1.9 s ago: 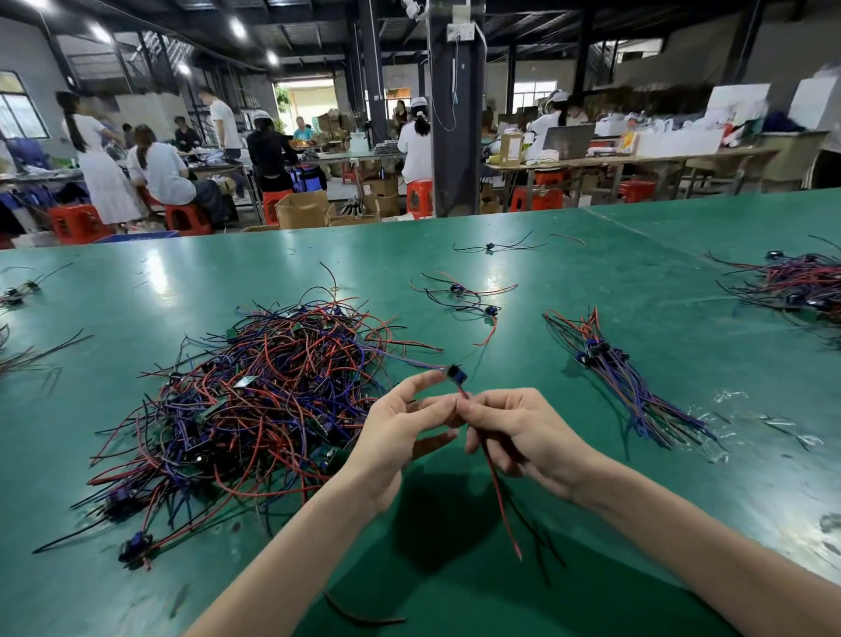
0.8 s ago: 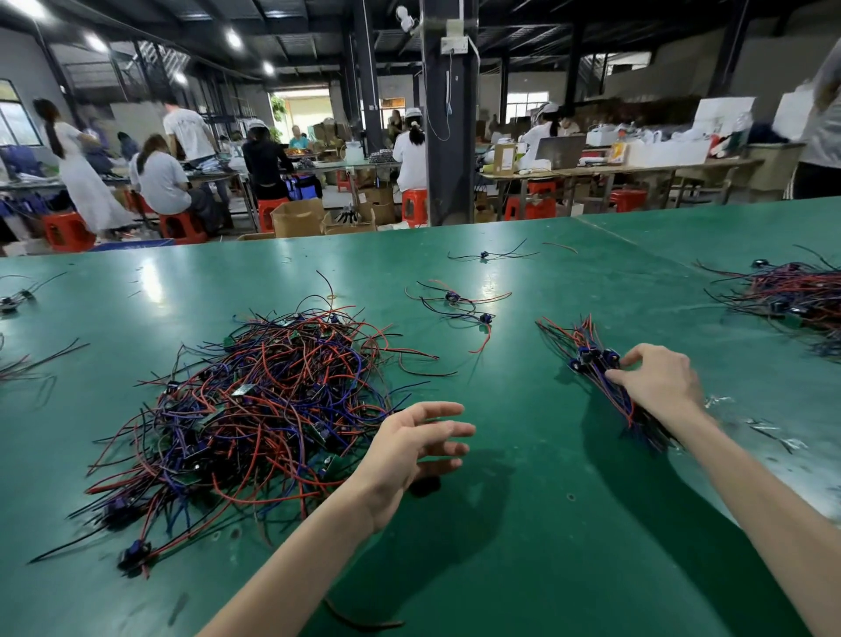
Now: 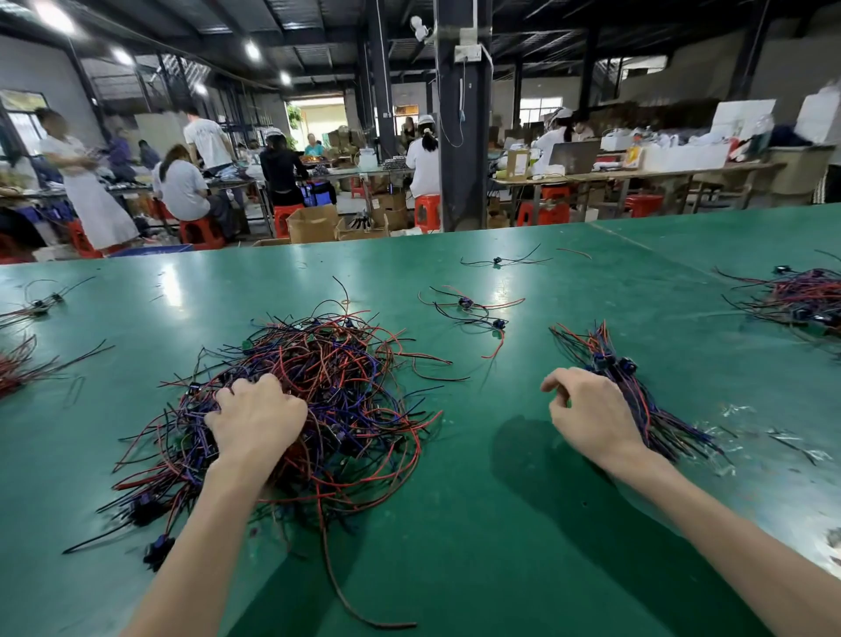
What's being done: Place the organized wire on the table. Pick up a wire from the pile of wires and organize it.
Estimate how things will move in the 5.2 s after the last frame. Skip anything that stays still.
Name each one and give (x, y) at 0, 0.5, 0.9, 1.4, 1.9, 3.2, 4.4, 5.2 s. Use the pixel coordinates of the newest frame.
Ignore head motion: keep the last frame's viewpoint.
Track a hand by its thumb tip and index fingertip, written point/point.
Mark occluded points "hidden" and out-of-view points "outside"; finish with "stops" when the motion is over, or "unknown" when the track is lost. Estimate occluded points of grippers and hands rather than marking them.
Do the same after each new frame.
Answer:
small black module with red and blue wires: hidden (278, 344) (366, 361) (455, 421) (481, 423) (463, 322) stops
small black module with red, blue and black wires: hidden hidden hidden hidden hidden (393, 365) (395, 300) (429, 380)
left hand: (280, 405)/(272, 395) (287, 329)/(285, 316) (353, 350)/(355, 346) (449, 405)/(441, 400) (467, 438)/(475, 425) (444, 428)/(459, 421) (441, 428)/(456, 423) (422, 379)/(429, 379)
right hand: (562, 400)/(545, 389) (535, 413)/(528, 413) (519, 416)/(506, 417) (467, 437)/(460, 393) (488, 398)/(487, 404) (397, 367)/(394, 356) (414, 314)/(417, 313) (466, 416)/(443, 399)

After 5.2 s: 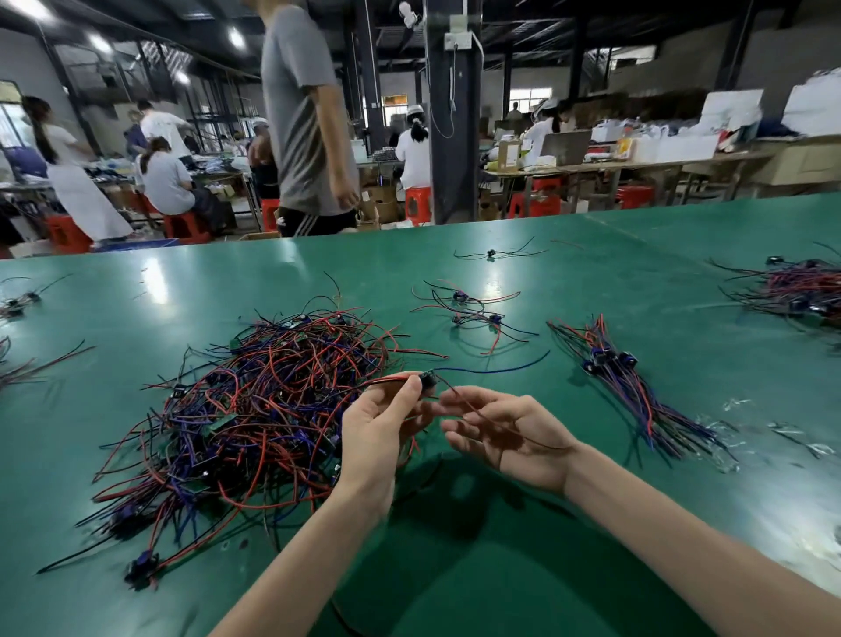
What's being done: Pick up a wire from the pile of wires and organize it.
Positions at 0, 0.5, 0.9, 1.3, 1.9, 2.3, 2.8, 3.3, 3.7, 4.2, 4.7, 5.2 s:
small black module with red, blue and black wires: (427, 381) (445, 395) (455, 400) (458, 399) (513, 382) (472, 442) (463, 451) (462, 452) (465, 450) (458, 458) stops
left hand: (420, 380)/(427, 379) (434, 393)/(439, 398) (445, 400)/(454, 408) (443, 399)/(455, 394) (452, 398)/(463, 362) (463, 417)/(471, 424) (464, 434)/(465, 435) (464, 434)/(468, 439) (465, 431)/(471, 435) (463, 436)/(464, 445) (466, 433)/(469, 437) (470, 440)/(467, 438)
right hand: (467, 418)/(442, 401) (456, 399)/(449, 401) (462, 390)/(453, 391) (465, 386)/(466, 389) (503, 367)/(500, 374) (455, 415)/(462, 422) (455, 412)/(447, 420) (449, 416)/(439, 416) (452, 416)/(447, 409) (456, 402)/(459, 408) (453, 404)/(458, 407) (449, 408)/(455, 409)

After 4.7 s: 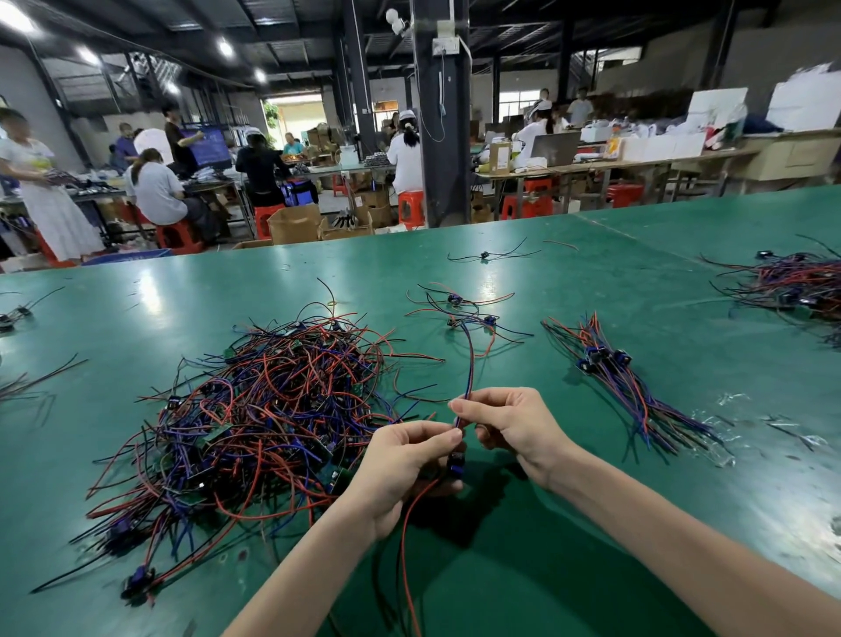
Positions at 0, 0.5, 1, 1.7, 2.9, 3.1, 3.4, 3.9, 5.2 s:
small black module with red, blue and black wires: (455, 465) (455, 467) (453, 468) (451, 471) (472, 495) (469, 497) (474, 500) (470, 488) (467, 486)
left hand: (462, 436)/(465, 439) (466, 443)/(463, 441) (467, 439)/(467, 445) (466, 441)/(466, 449) (492, 463)/(500, 448) (487, 466)/(500, 429) (492, 473)/(495, 402) (481, 456)/(478, 389) (476, 453)/(475, 391)
right hand: (449, 407)/(453, 410) (445, 411)/(451, 412) (450, 403)/(458, 407) (507, 363)/(505, 372) (493, 378)/(490, 389) (490, 378)/(487, 389) (474, 388)/(476, 401) (472, 411)/(473, 425) (471, 409)/(470, 423)

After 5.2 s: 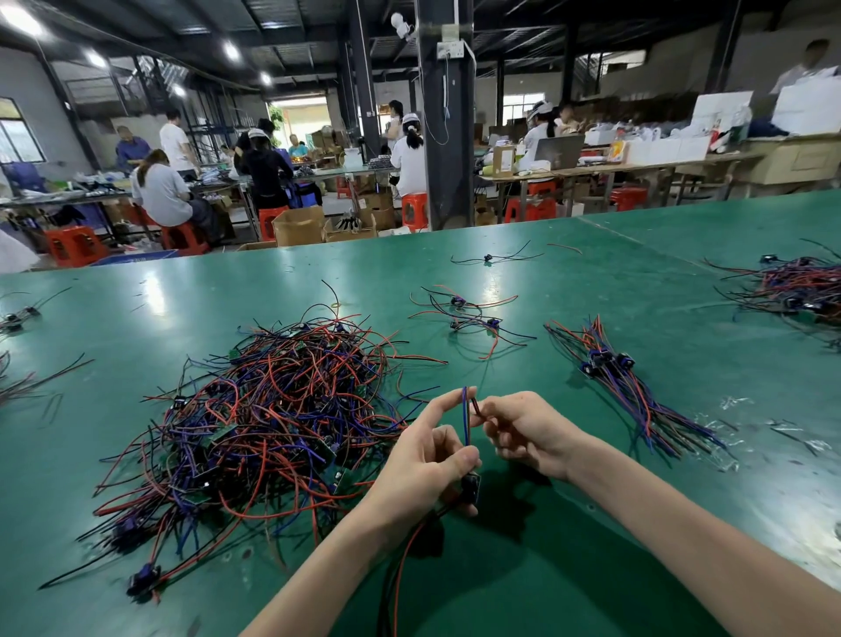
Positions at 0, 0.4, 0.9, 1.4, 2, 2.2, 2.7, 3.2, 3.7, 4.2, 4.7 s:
small black module with red, blue and black wires: (469, 487) (466, 497) (467, 504) (465, 501) (465, 500) (468, 500) (470, 503) (468, 499) (455, 473) (419, 417) (428, 420)
left hand: (478, 455)/(478, 393) (481, 469)/(501, 426) (483, 473)/(502, 442) (478, 473)/(499, 442) (478, 473)/(499, 438) (483, 473)/(503, 432) (485, 474)/(505, 469) (482, 466)/(500, 466) (459, 437)/(477, 434) (404, 387)/(415, 381) (415, 387)/(417, 387)
right hand: (474, 411)/(473, 425) (498, 381)/(496, 394) (494, 371)/(488, 380) (498, 381)/(494, 366) (503, 379)/(506, 364) (507, 383)/(510, 368) (504, 378)/(506, 369) (501, 369)/(506, 366) (487, 371)/(482, 386) (422, 456)/(428, 462) (419, 444)/(421, 449)

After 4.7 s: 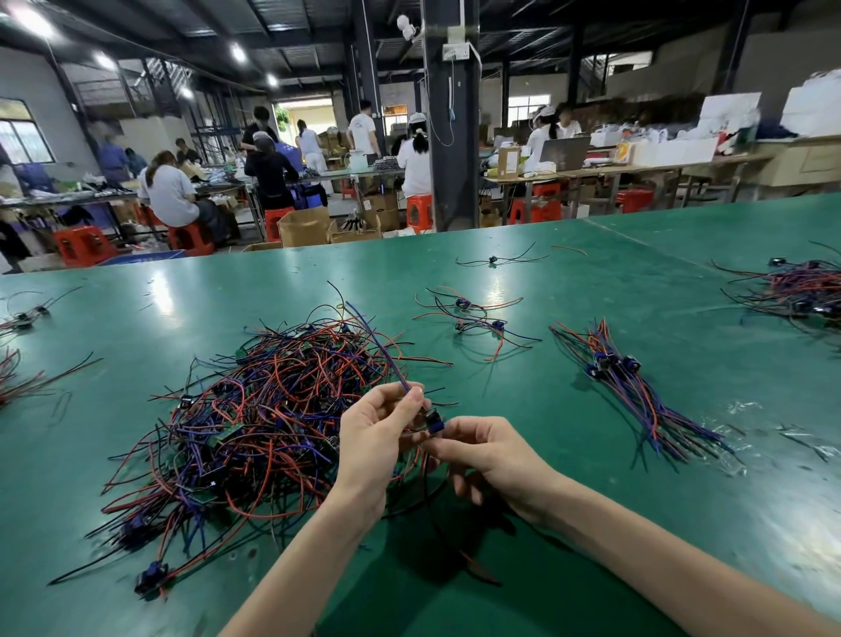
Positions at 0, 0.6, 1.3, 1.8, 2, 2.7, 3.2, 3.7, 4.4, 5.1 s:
small black module with red, blue and black wires: (432, 422) (440, 410) (429, 398) (432, 395) (432, 394) (432, 394) (434, 392) (431, 393) (388, 364) (365, 354)
left hand: (420, 389)/(422, 388) (442, 417)/(439, 405) (436, 416)/(426, 389) (441, 418)/(434, 384) (440, 417)/(433, 385) (438, 415)/(433, 384) (442, 419)/(433, 384) (435, 417)/(433, 384) (397, 384)/(387, 355) (374, 370)/(359, 345)
right hand: (423, 446)/(426, 451) (434, 443)/(435, 443) (425, 445)/(432, 467) (428, 441)/(437, 462) (427, 441)/(438, 462) (425, 441)/(437, 460) (430, 440)/(437, 460) (431, 440)/(432, 457) (415, 462)/(425, 480) (416, 470)/(420, 479)

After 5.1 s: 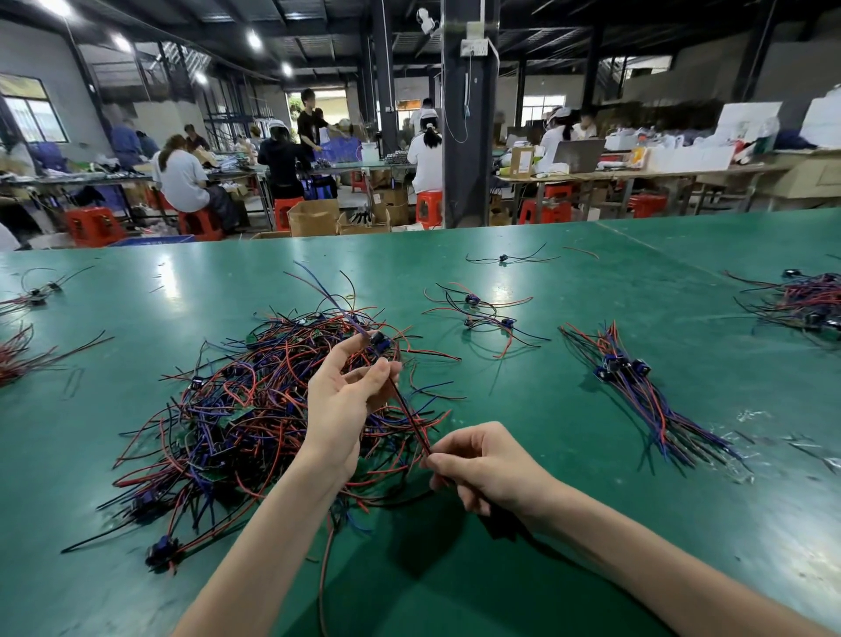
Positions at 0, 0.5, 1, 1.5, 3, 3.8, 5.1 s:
small black module with red, blue and black wires: (378, 344) (369, 346) (371, 345) (374, 344) (371, 342) (363, 340) (577, 302)
left hand: (386, 360)/(374, 334) (376, 364)/(365, 339) (376, 364)/(366, 338) (382, 362)/(370, 335) (372, 360)/(363, 333) (367, 356)/(353, 330) (448, 405)/(450, 382)
right hand: (425, 461)/(428, 469) (432, 469)/(417, 479) (436, 466)/(420, 482) (447, 465)/(422, 468) (441, 457)/(419, 469) (435, 463)/(414, 469) (569, 326)/(554, 342)

